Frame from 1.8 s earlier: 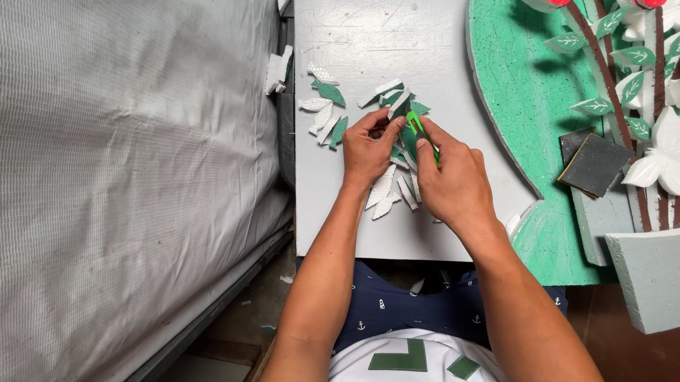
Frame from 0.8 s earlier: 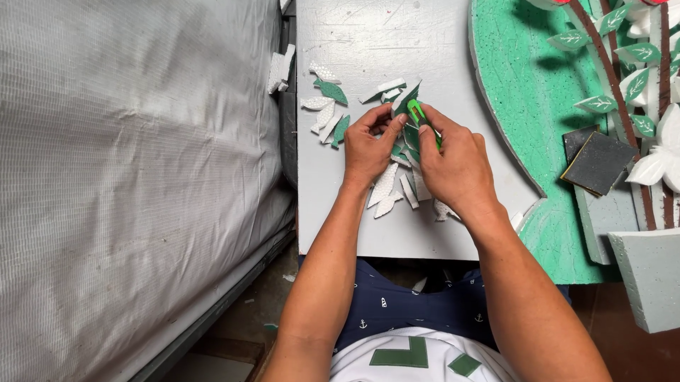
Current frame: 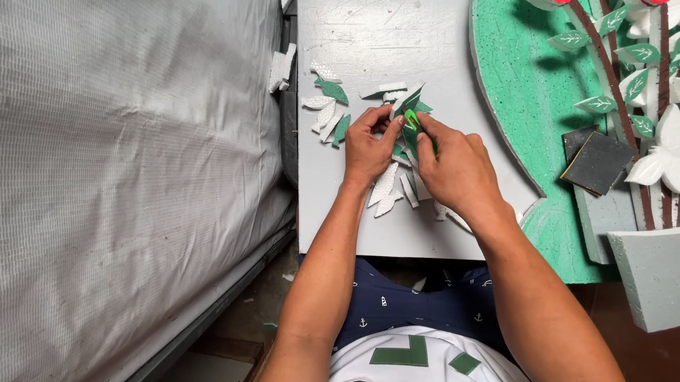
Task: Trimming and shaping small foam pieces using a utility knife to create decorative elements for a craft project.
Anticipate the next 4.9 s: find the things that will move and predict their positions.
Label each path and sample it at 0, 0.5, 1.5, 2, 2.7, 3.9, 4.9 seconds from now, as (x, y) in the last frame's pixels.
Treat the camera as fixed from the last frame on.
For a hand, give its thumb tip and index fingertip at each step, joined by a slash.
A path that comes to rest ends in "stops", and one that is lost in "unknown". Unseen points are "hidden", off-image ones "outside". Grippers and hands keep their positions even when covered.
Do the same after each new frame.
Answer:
green-and-white foam leaf with stem: (408, 100) (408, 101) (406, 103) (406, 108) (410, 112) stops
right hand: (425, 135)/(418, 115) (431, 142)/(420, 122) (428, 135)/(416, 118) (422, 145)/(413, 125) (422, 146)/(413, 128) (423, 159)/(420, 124) (416, 158)/(413, 125)

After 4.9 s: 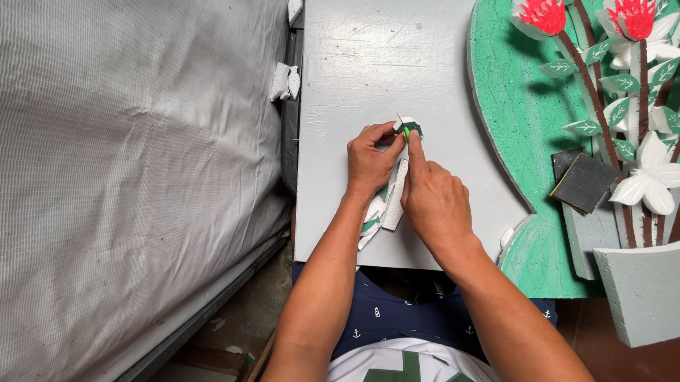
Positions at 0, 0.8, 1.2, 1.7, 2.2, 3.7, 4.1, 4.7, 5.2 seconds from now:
green utility knife: (407, 134) (417, 138) (450, 129) (482, 131) (439, 194) (467, 143) (492, 133) (488, 120) (470, 151)
green-and-white foam leaf with stem: (408, 127) (400, 125) (408, 127) (443, 143) (476, 125) stops
pointed green foam piece: hidden hidden hidden hidden hidden (404, 152) (397, 141) (398, 119) (388, 121)
small green foam leaf: hidden hidden hidden hidden hidden (425, 162) (437, 156) (435, 138) (435, 138)
left hand: (405, 134)/(398, 124) (405, 137)/(397, 126) (407, 134)/(400, 114) (353, 119)/(358, 112) (350, 170)/(334, 147) (412, 173)/(392, 163) (394, 146)/(388, 144) (388, 123)/(386, 119) (364, 120)/(368, 105)
right hand: (416, 170)/(413, 138) (426, 168)/(430, 137) (428, 146)/(432, 136) (464, 135)/(477, 123) (412, 204)/(437, 207) (420, 157)/(449, 159) (437, 153)/(466, 148) (448, 143)/(472, 135) (453, 174)/(461, 155)

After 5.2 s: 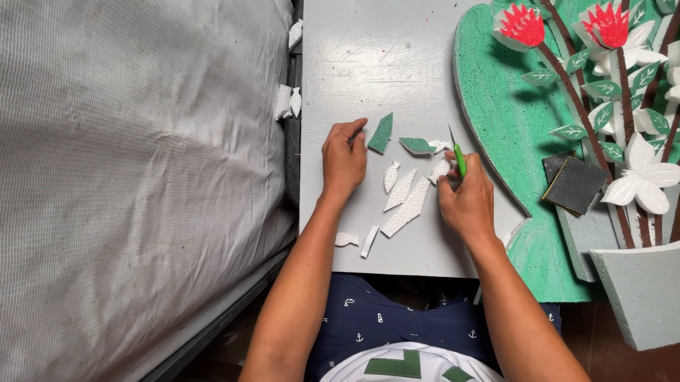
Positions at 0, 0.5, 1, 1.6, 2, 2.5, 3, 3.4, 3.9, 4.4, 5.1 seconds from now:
green utility knife: (459, 158) (462, 188) (415, 192) (457, 192) (434, 166) (410, 211) (396, 181) (400, 155) (384, 183) (381, 179) (380, 179)
pointed green foam piece: (380, 134) (378, 132) (347, 222) (369, 158) (351, 173) (361, 176) (362, 172) (355, 165) stops
long white foam strip: (408, 208) (408, 208) (406, 206) (435, 187) (445, 178) stops
white diamond-shaped foam piece: (399, 189) (399, 189) (399, 189) (420, 170) (448, 151) (452, 137) stops
left hand: (358, 134)/(362, 120) (387, 146)/(365, 130) (358, 234)/(341, 223) (375, 172)/(358, 158) (344, 183)/(342, 163) (375, 194)/(353, 169) (365, 188)/(359, 160) (356, 176)/(354, 155) (360, 179)/(370, 164) stops
right hand: (444, 180)/(451, 162) (434, 204)/(450, 202) (386, 217)/(423, 199) (435, 200)/(438, 210) (411, 182)/(417, 185) (417, 231)/(409, 221) (397, 200)/(400, 188) (402, 173)/(402, 166) (391, 206)/(391, 181) stops

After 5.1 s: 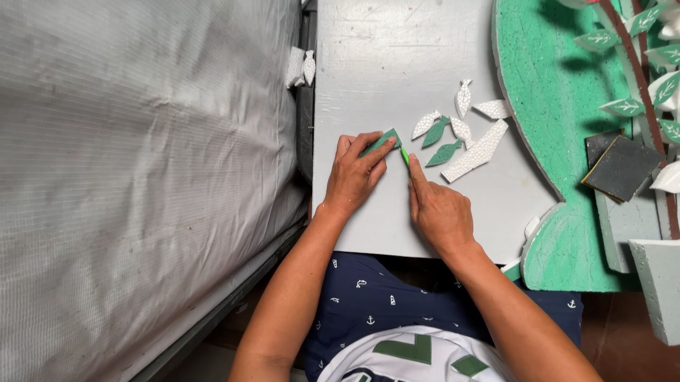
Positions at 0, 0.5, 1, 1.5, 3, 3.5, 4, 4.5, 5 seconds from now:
green utility knife: (405, 156) (435, 196) (416, 171) (409, 165) (403, 154) (409, 156) (424, 181) (400, 170) (400, 169)
left hand: (383, 156)/(396, 140) (382, 161)/(376, 126) (383, 152)/(375, 130) (383, 150)/(376, 135) (384, 151)/(379, 140) (385, 150)/(379, 138) (382, 146)/(376, 133) stops
right hand: (414, 185)/(411, 157) (439, 222)/(440, 193) (418, 197)/(416, 165) (410, 191)/(409, 161) (411, 173)/(407, 156) (418, 175)/(412, 157) (428, 189)/(423, 168) (406, 171)/(396, 157) (404, 170)/(390, 156)

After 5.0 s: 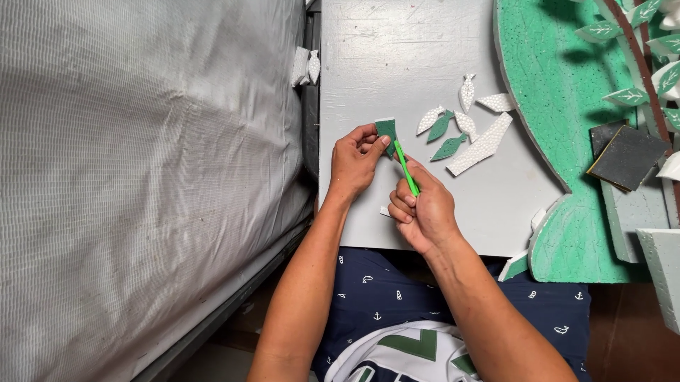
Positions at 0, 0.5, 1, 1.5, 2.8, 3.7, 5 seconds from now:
right hand: (408, 165)/(394, 152) (404, 161)/(390, 146) (404, 163)/(393, 148) (405, 164)/(394, 149) (407, 164)/(398, 153) (415, 185)/(409, 161) (415, 183)/(409, 160)

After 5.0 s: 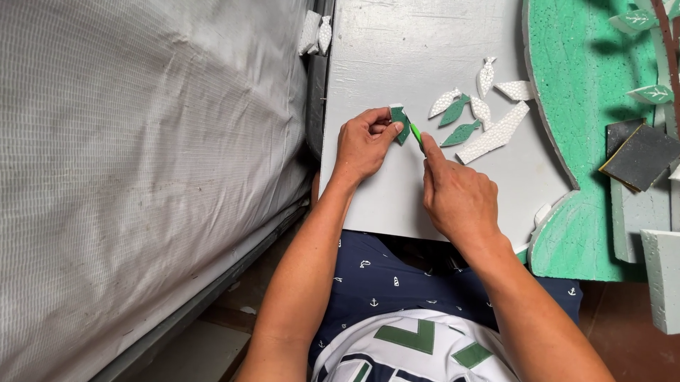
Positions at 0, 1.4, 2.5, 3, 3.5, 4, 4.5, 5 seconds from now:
green utility knife: (415, 133) (411, 141) (409, 155) (521, 181) (473, 105) (384, 100) (482, 231) (428, 134)
pointed green foam piece: (399, 123) (395, 121) (395, 120) (389, 118) (356, 153) (355, 189) (408, 124) (387, 110)
white diamond-shaped foam piece: (514, 90) (514, 90) (514, 90) (514, 90) (486, 99) (484, 111) stops
thin green foam sliver: hidden hidden hidden (403, 125) (403, 126) (426, 197) (448, 264) hidden
left hand: (400, 127)/(397, 117) (397, 124)/(390, 113) (396, 123)/(389, 113) (391, 120)/(384, 91) (363, 154)/(342, 145) (359, 191)/(341, 183) (411, 128)/(395, 120) (390, 119)/(380, 106)
right hand: (431, 165)/(425, 141) (417, 166)/(414, 142) (414, 183)/(413, 156) (533, 210)/(534, 197) (484, 128)/(484, 126) (398, 123)/(406, 122) (457, 256)/(474, 260) (426, 151)/(415, 163)

